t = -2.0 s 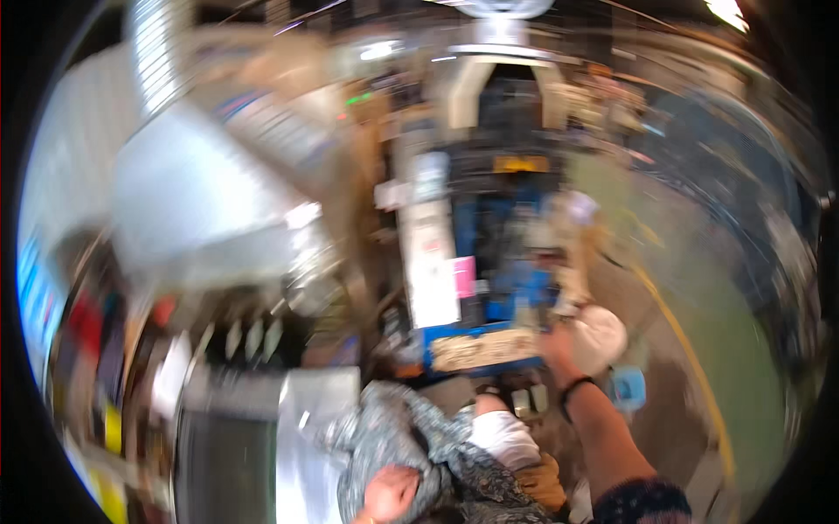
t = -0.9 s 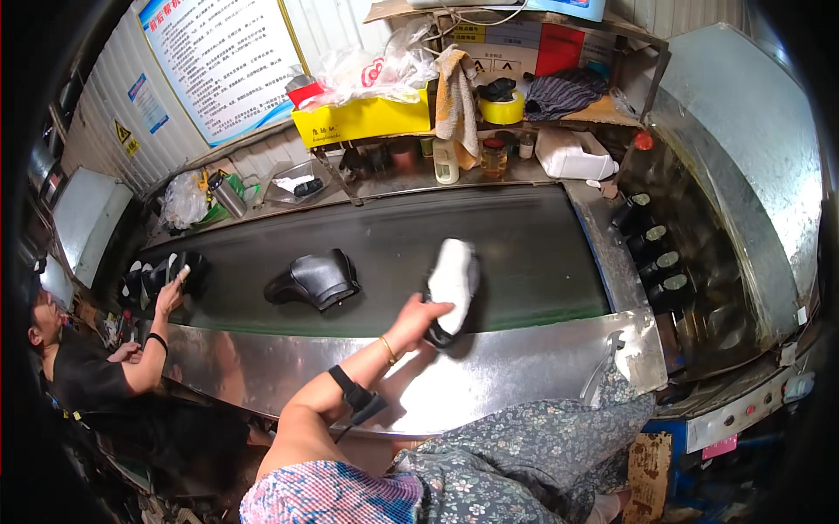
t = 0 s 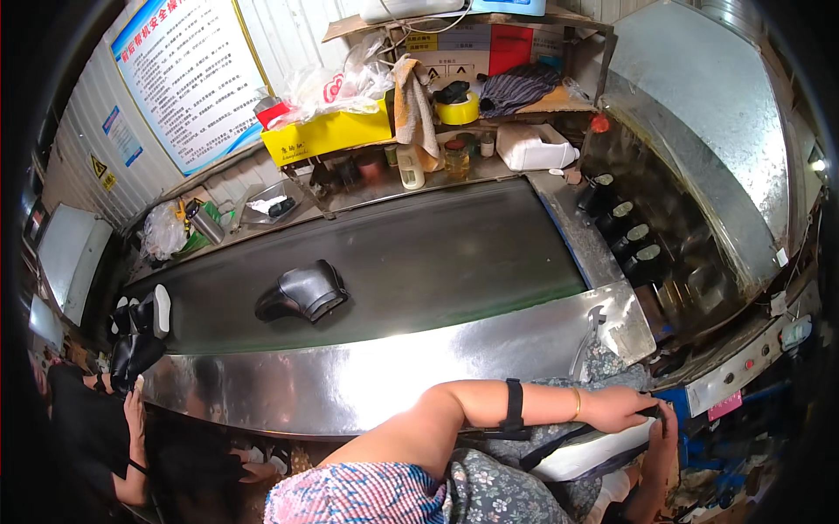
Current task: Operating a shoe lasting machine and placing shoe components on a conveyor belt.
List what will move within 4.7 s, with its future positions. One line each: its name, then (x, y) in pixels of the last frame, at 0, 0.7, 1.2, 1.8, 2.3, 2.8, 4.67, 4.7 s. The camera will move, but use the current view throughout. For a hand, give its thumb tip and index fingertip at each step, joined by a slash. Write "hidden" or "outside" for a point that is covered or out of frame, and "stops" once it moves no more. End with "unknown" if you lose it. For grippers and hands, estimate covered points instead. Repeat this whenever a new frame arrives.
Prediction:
black ankle boot on a last: (593, 449) (595, 443) (599, 442) (603, 440) (599, 418) (595, 428) (680, 305) (688, 306)
left hand: (640, 422)/(656, 402) (645, 423)/(670, 392) (626, 409)/(634, 394) (625, 381)/(633, 383) (581, 410)/(585, 386) (647, 380)/(644, 387) (483, 397)/(492, 389) (489, 396)/(500, 387)
right hand: (659, 419)/(662, 404) (618, 443)/(633, 433) (621, 434)/(607, 428) (613, 438)/(625, 425) (594, 424)/(616, 420) (618, 429)/(626, 415) (673, 326)/(682, 320) (673, 326)/(683, 321)

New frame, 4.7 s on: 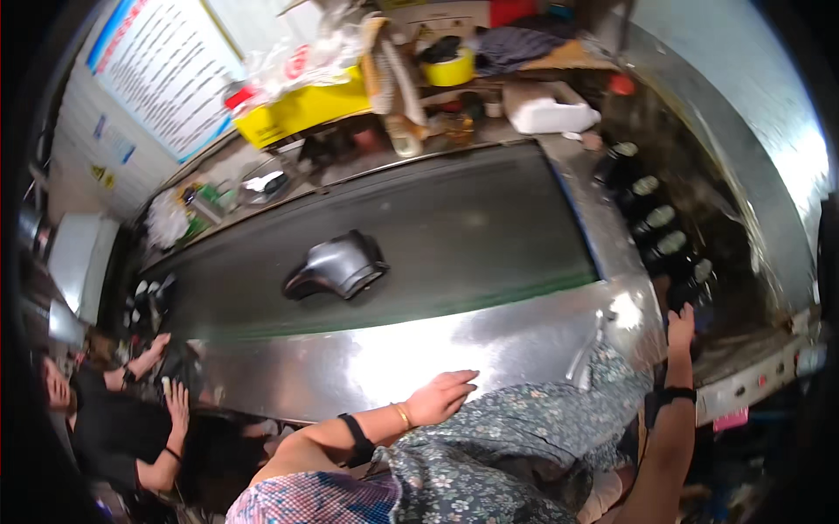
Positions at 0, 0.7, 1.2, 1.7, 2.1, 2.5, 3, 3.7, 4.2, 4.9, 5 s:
black ankle boot on a last: (690, 286) (674, 275) stops
black ankle boot on a last: (338, 266) (338, 266) (338, 266) (338, 266) (338, 266) (352, 270) (444, 291) (575, 466) (568, 452) (574, 438) (573, 433)
left hand: (464, 397)/(475, 388) (455, 401)/(467, 386) (454, 400)/(466, 384) (455, 402)/(468, 385) (443, 392)/(453, 380) (328, 292)/(309, 292) (385, 336)/(402, 327) (590, 447)/(625, 408) (592, 428)/(612, 392) (588, 388)/(591, 385) (591, 386)/(578, 374)

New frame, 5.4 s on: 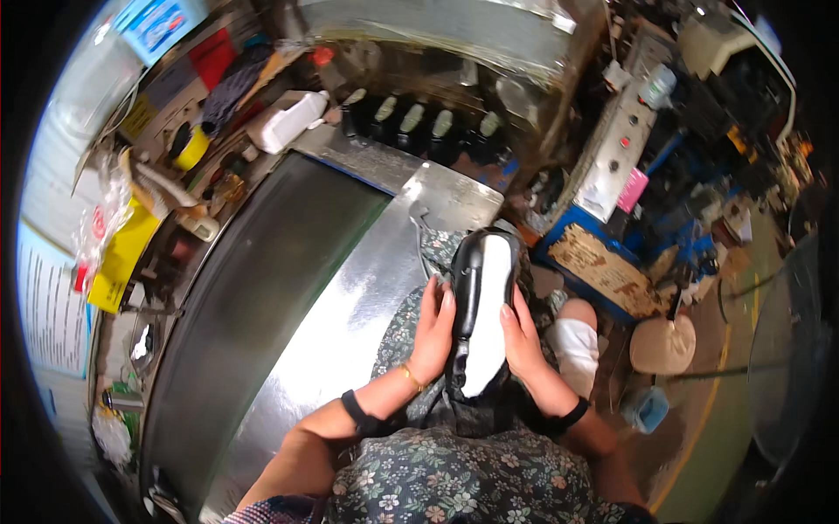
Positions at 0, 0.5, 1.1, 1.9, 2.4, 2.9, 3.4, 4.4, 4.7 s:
black ankle boot on a last: (482, 312) (438, 314) (437, 316) (436, 314) (377, 309) stops
left hand: (448, 297)/(431, 277) (395, 322)/(369, 294) (410, 332)/(393, 293) (404, 331)/(381, 298) (347, 309)/(336, 289) (349, 313)/(340, 308) (334, 314)/(339, 314) stops
right hand: (504, 308)/(507, 285) (466, 291)/(445, 296) (468, 292)/(446, 301) (457, 295)/(442, 294) (403, 281)/(387, 295) (410, 290)/(400, 301) stops

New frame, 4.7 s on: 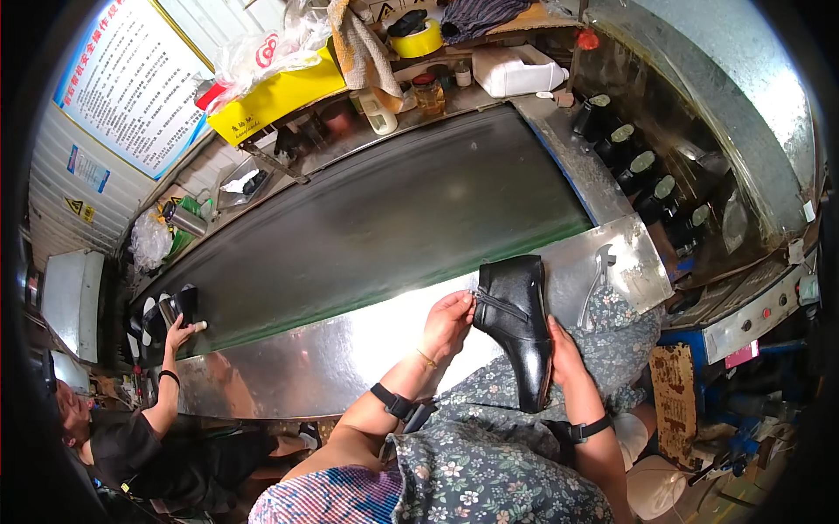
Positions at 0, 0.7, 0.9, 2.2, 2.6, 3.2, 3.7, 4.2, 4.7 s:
black ankle boot on a last: (515, 325) (515, 325) (514, 325) (514, 324) (518, 326) (596, 382) (605, 392) (603, 384) (641, 456)
left hand: (468, 297)/(475, 298) (465, 301)/(474, 295) (466, 300)/(473, 291) (468, 308)/(477, 295) (482, 296)/(490, 283) (630, 299)/(643, 313) (635, 345)/(644, 326) (635, 336)/(641, 323) (626, 467)/(667, 449)
right hand: (552, 319)/(533, 318) (550, 318)/(532, 318) (551, 318)/(533, 318) (549, 318)/(532, 317) (550, 322)/(544, 313) (596, 395)/(634, 374) (652, 343)/(646, 320) (638, 346)/(650, 325) (658, 452)/(656, 432)

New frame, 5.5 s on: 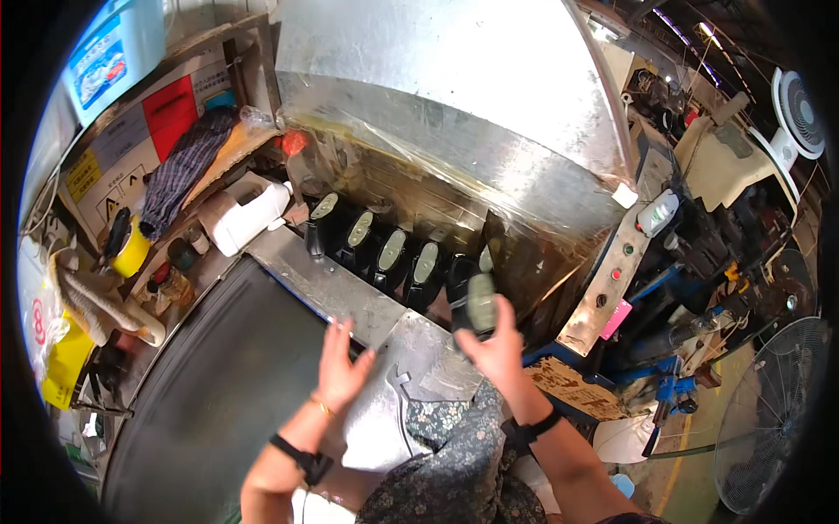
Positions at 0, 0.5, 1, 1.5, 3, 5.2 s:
black ankle boot on a last: (472, 301) (429, 270) (441, 267) stops
left hand: (371, 356)/(349, 320) (371, 216)/(351, 203) (319, 234)/(325, 215) (432, 369)/(439, 353) (429, 504)/(439, 491) outside/(596, 515)
right hand: (464, 335)/(497, 298) (411, 297)/(449, 257) (405, 338)/(419, 301) (417, 366)/(423, 330) (505, 489)/(511, 473) (510, 489)/(520, 479)

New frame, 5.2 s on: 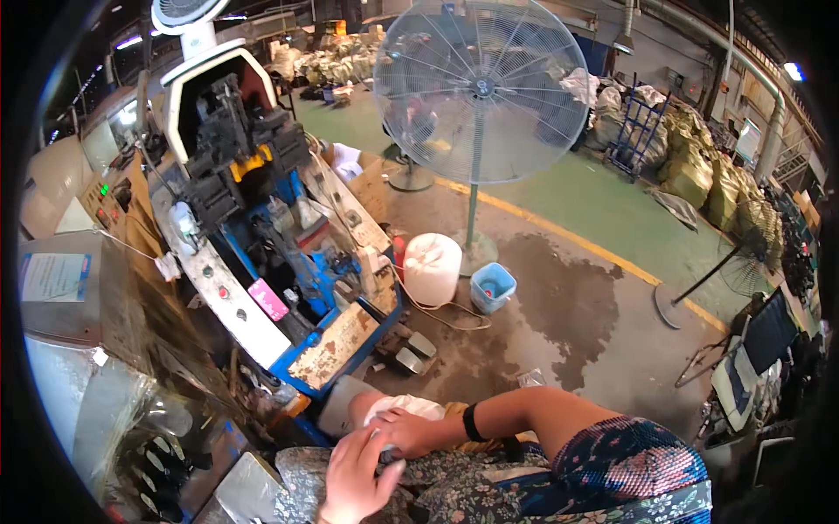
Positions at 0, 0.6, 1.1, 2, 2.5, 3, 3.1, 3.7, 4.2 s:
left hand: (403, 468)/(385, 433) (388, 486)/(376, 474) stops
right hand: (393, 453)/(384, 442) (389, 446)/(376, 434) (357, 319)/(360, 289) (365, 311)/(371, 304) stops

